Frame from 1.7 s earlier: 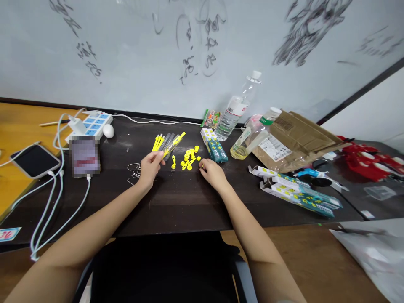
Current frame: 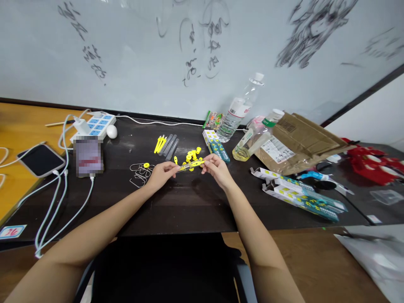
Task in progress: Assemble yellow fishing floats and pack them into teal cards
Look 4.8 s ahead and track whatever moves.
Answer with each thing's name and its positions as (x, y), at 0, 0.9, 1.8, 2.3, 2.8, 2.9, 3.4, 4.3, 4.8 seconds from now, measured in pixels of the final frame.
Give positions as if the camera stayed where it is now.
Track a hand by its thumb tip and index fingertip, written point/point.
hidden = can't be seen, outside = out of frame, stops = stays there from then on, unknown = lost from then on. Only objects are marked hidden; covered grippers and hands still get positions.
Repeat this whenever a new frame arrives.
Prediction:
clear tube float with yellow stem: (191, 164) (191, 161) (194, 163) (178, 148) (182, 153) stops
left hand: (181, 168)/(179, 170) (179, 165)/(178, 167) (180, 166)/(180, 169) (168, 155)/(169, 161) (171, 159)/(172, 164) stops
right hand: (205, 162)/(205, 161) (216, 180)/(215, 176) (192, 287)/(187, 285) (190, 216)/(191, 216) (198, 165)/(199, 161) (200, 162)/(200, 158) (205, 155)/(200, 154) (209, 157)/(205, 156) (203, 153)/(197, 148)

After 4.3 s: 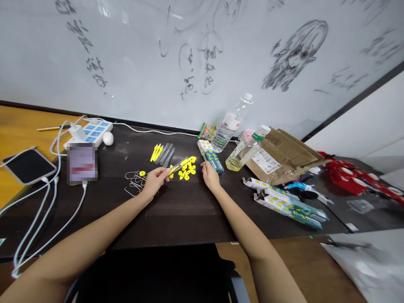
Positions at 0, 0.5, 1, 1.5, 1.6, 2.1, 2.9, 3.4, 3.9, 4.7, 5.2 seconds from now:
clear tube float with yellow stem: (181, 165) (181, 165) (186, 170) (186, 171) (187, 172) (187, 172) (186, 175) (185, 174) (185, 174) (178, 161) (179, 163)
small yellow ring: hidden (194, 158) (203, 165) (201, 168) (202, 168) (202, 168) (197, 172) (196, 172) (195, 171) (187, 154) (188, 157)
right hand: (205, 167)/(201, 166) (200, 162)/(193, 158) (202, 167)/(204, 165) (201, 171)/(202, 167) (201, 171)/(202, 167) (201, 171)/(201, 167) (197, 175)/(198, 169) (198, 174)/(196, 170) (196, 175)/(194, 170) (198, 170)/(195, 166) (185, 169)/(183, 165)

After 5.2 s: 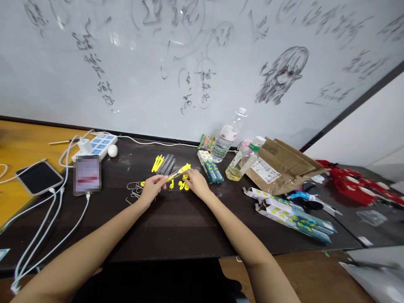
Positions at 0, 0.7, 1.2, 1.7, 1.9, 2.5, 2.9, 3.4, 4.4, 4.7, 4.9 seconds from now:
clear tube float with yellow stem: (179, 173) (178, 172) (182, 176) (184, 178) (184, 178) (185, 181) stops
small yellow ring: (187, 167) (188, 165) (191, 170) (193, 174) (193, 174) (193, 178) stops
small yellow ring: (185, 177) (202, 177) (202, 178) hidden hidden hidden hidden hidden hidden hidden hidden
small yellow ring: hidden (182, 184) (181, 183) (197, 173) (197, 174) (196, 177) stops
left hand: (168, 177)/(168, 182) (168, 177)/(168, 181) (171, 179)/(170, 183) (172, 181)/(172, 184) (172, 181)/(171, 184) (173, 183)/(173, 185) stops
right hand: (185, 178)/(183, 175) (202, 179)/(200, 175) (180, 184)/(179, 180) (199, 173)/(196, 170) (198, 174)/(195, 171) (197, 175)/(198, 178) stops

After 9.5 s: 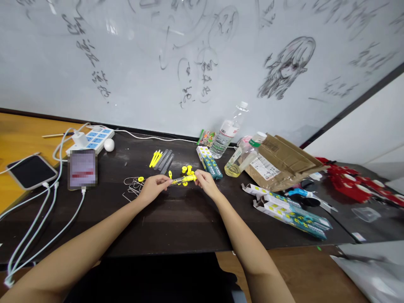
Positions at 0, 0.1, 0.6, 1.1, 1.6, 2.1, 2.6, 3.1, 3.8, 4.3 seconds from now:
small yellow ring: (195, 178) (195, 178) (195, 178) (195, 172) hidden hidden hidden (199, 170) (189, 174) (187, 174)
left hand: (173, 181)/(172, 183) (173, 181)/(172, 183) (173, 181)/(172, 184) (171, 178)/(169, 182) (170, 177)/(167, 182) (170, 177)/(167, 183) (170, 177)/(166, 182) (174, 183)/(177, 182) (180, 191)/(182, 177) (180, 187)/(184, 173)
right hand: (195, 172)/(197, 182) (196, 171)/(197, 182) (196, 171)/(198, 183) (195, 173)/(197, 178) (195, 173)/(197, 186) (195, 172)/(197, 187) (193, 174)/(195, 182) (194, 172)/(194, 171) (184, 179)/(181, 174) (187, 177)/(182, 172)

